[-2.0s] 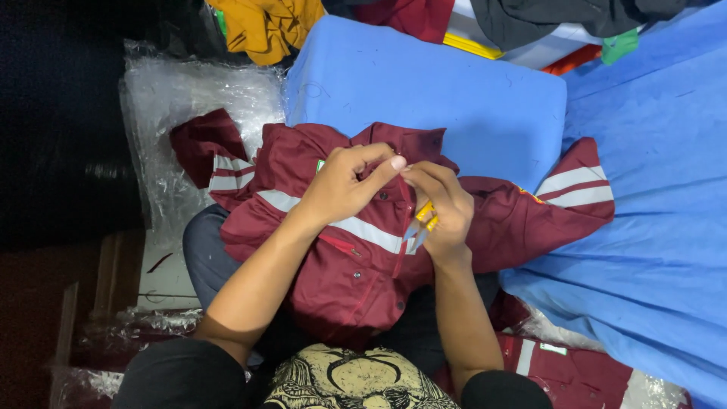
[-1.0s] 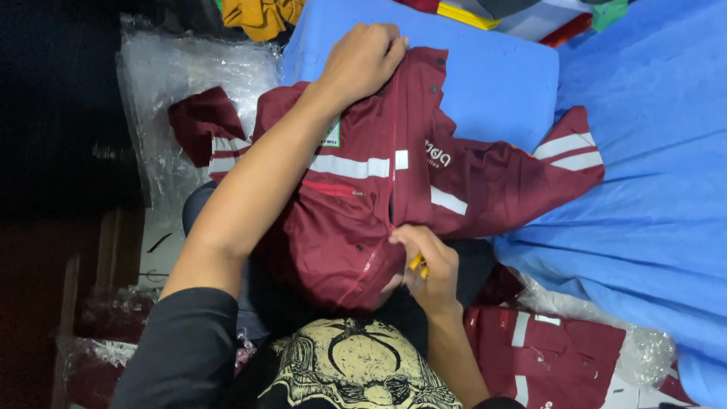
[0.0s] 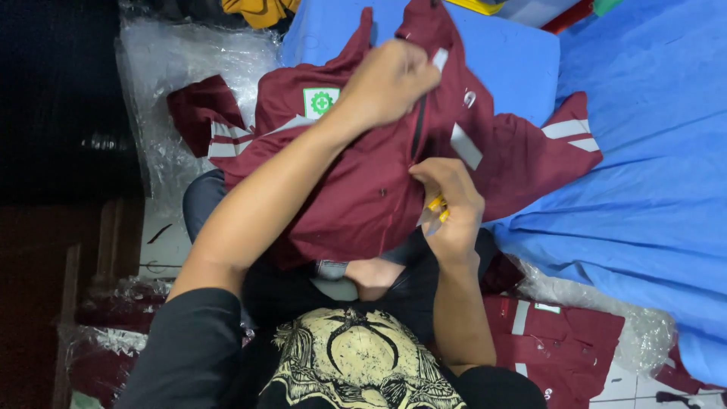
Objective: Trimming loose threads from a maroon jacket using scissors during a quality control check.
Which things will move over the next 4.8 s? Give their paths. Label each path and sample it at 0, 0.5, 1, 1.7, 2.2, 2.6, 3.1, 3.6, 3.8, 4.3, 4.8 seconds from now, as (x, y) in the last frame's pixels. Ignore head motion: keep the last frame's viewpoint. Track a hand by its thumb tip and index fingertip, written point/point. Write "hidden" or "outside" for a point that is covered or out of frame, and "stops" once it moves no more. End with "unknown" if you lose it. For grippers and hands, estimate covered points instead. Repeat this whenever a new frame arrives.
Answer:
maroon jacket with reflective stripes: (392, 148) (397, 135) (383, 127) (402, 135) (391, 129) stops
yellow thread snips: (437, 211) (417, 255) (424, 223) (440, 242) (438, 246) (413, 268) (427, 266) (423, 264) (423, 265) (421, 262) (409, 266)
left hand: (444, 61)/(408, 90) (425, 8)/(400, 24) (397, 169)/(365, 196) (378, 95)/(364, 125) (383, 281)/(389, 279) (374, 213)/(369, 252) (385, 235)/(381, 251) (385, 239)/(377, 256) (381, 236)/(384, 247) (375, 219)/(375, 251) (371, 224)/(378, 236)
right hand: (429, 176)/(411, 171) (403, 230)/(390, 235) (403, 185)/(389, 190) (423, 213)/(412, 214) (412, 217)/(406, 216) (390, 232)/(378, 231) (403, 230)/(396, 230) (407, 228)/(392, 232) (405, 229)/(394, 231) (404, 226)/(393, 228) (392, 241)/(374, 252)

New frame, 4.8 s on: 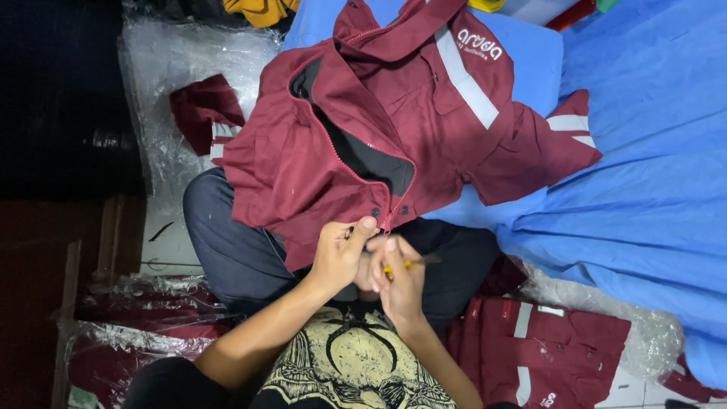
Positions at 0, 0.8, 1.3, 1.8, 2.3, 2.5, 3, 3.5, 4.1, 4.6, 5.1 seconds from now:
yellow thread snips: (407, 265) (423, 238) (425, 243) (414, 248) (409, 260) (421, 261) (408, 265) (424, 249) (414, 247) (410, 261) (407, 269)
left hand: (369, 222)/(376, 234) (379, 223)/(369, 256) (380, 221)/(357, 255) (368, 219)/(349, 250) (366, 232)/(353, 259) (371, 234)/(357, 261) (358, 225)/(358, 254) (373, 238)/(376, 243) (377, 242)/(382, 251) (377, 234)/(383, 226) (373, 235)/(381, 252)
right hand: (389, 239)/(371, 250) (389, 223)/(394, 237) (392, 227)/(393, 235) (397, 225)/(385, 253) (383, 234)/(369, 257) (403, 233)/(396, 248) (387, 237)/(362, 242) (404, 226)/(396, 238) (392, 226)/(389, 248) (394, 232)/(394, 222) (384, 244)/(381, 244)

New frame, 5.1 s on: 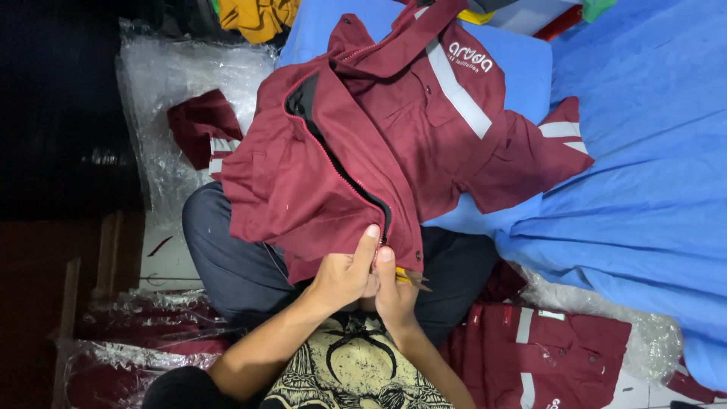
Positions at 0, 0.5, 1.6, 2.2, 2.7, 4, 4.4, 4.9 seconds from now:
yellow thread snips: (408, 277) (408, 290) (418, 262) (415, 275) (401, 270) (406, 247) (413, 242) (415, 252)
left hand: (373, 244)/(381, 261) (371, 229)/(371, 251) (397, 226)/(394, 238) (394, 221)/(388, 226) (390, 225)/(382, 229) (382, 224)/(357, 250) (381, 234)/(379, 225) (376, 233)/(377, 223)
right hand: (385, 252)/(381, 252) (367, 271)/(391, 247) (388, 244)/(386, 244) (386, 246)/(382, 246) (382, 253)/(383, 251) (379, 236)/(376, 247) (383, 229)/(381, 257) (390, 236)/(381, 259)

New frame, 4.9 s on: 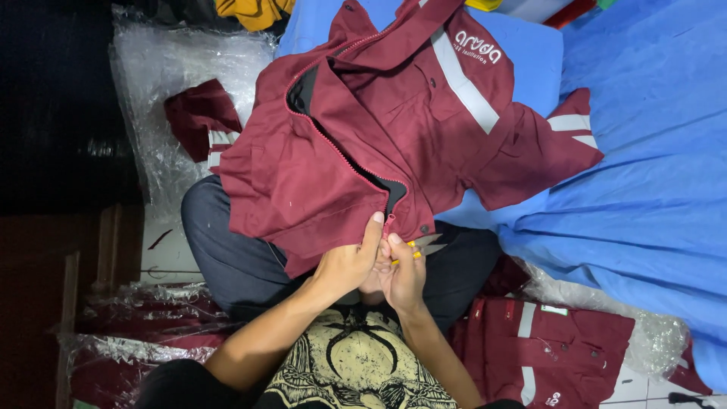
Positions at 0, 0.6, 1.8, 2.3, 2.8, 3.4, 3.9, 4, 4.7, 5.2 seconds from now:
maroon jacket with reflective stripes: (389, 135) (390, 136) (386, 142) (387, 154) (392, 153) (393, 155) (398, 145) stops
yellow thread snips: (418, 250) (423, 233) (436, 254) (494, 269) (515, 253) (491, 243) (510, 237) (512, 237) hidden hidden
left hand: (378, 230)/(379, 220) (381, 259)/(386, 260) (387, 299)/(379, 276) (309, 226)/(345, 220) (359, 316)/(324, 352) (400, 278)/(393, 285) (290, 212)/(306, 200) (312, 192)/(295, 162) (183, 162)/(138, 134) (230, 139)/(227, 133)
right hand: (392, 233)/(383, 257) (396, 224)/(395, 238) (404, 231)/(408, 225) (458, 252)/(449, 233) (496, 239)/(498, 220) (492, 239)/(493, 221) (471, 237)/(470, 221) (476, 233)/(474, 219) (480, 224)/(476, 209) (487, 210)/(480, 193)

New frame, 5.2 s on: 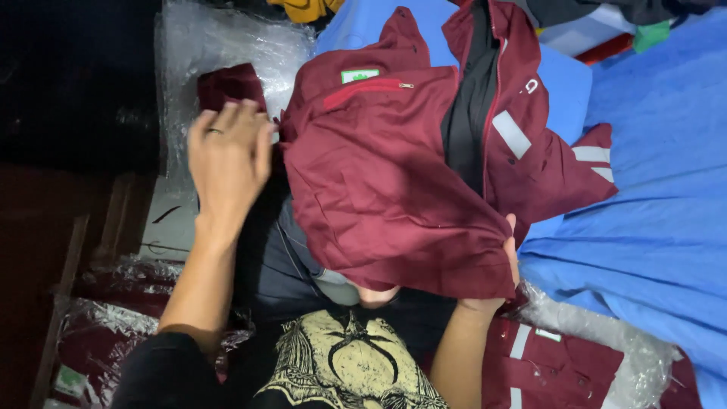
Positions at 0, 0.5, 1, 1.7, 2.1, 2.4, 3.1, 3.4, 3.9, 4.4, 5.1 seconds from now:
yellow thread snips: hidden (517, 265) (526, 266) (478, 196) (443, 144) (443, 139) (443, 140) (443, 139) (443, 149) (350, 283) (456, 267)
left hand: (273, 123)/(268, 116) (365, 159)/(378, 134) (369, 107)/(400, 107) (341, 117)/(396, 105) (368, 136)/(391, 122) (341, 262)/(341, 258) (342, 249)/(359, 245) (322, 244)/(315, 259) (362, 211)/(363, 211) (358, 126)/(346, 139) (362, 94)/(348, 111)
right hand: (498, 228)/(493, 212) (505, 237)/(497, 218) (504, 237)/(497, 237) (408, 162)/(386, 152) (431, 118)/(414, 104) (432, 114)/(409, 104) (432, 114)/(410, 106) (433, 114)/(413, 106) (434, 125)/(412, 116) (366, 284)/(328, 267) (439, 246)/(452, 231)

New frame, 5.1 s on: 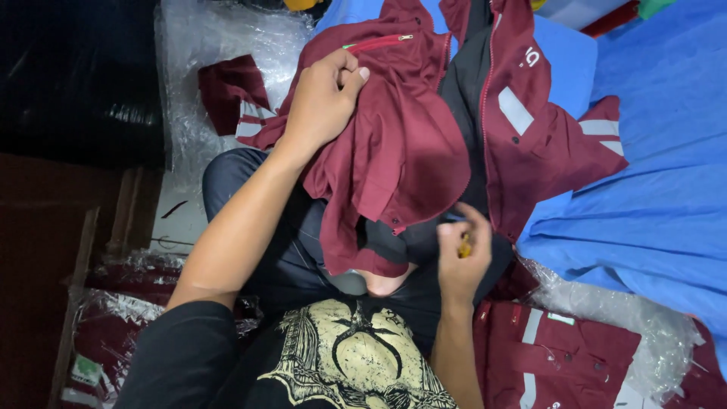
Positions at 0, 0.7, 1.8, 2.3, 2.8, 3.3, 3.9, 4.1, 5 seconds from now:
maroon jacket with reflective stripes: (423, 131) (432, 129) (421, 120) (421, 120) (426, 119) stops
yellow thread snips: (465, 244) (519, 154) (465, 128) (466, 121) (465, 125) (465, 125) (466, 121) (467, 120) (516, 133)
left hand: (363, 70)/(349, 87) (290, 83)/(290, 91) (388, 141)/(398, 128) (365, 297)/(340, 269) (418, 145)/(411, 140) (404, 152)/(407, 145) (415, 156)/(405, 155) (413, 179)/(404, 179) (396, 136)/(426, 128)
right hand: (447, 224)/(459, 208) (497, 123)/(499, 126) (438, 119)/(447, 135) (439, 108)/(468, 132) (438, 114)/(446, 132) (438, 111)/(446, 131) (440, 109)/(446, 132) (440, 108)/(446, 132) (503, 118)/(488, 125)

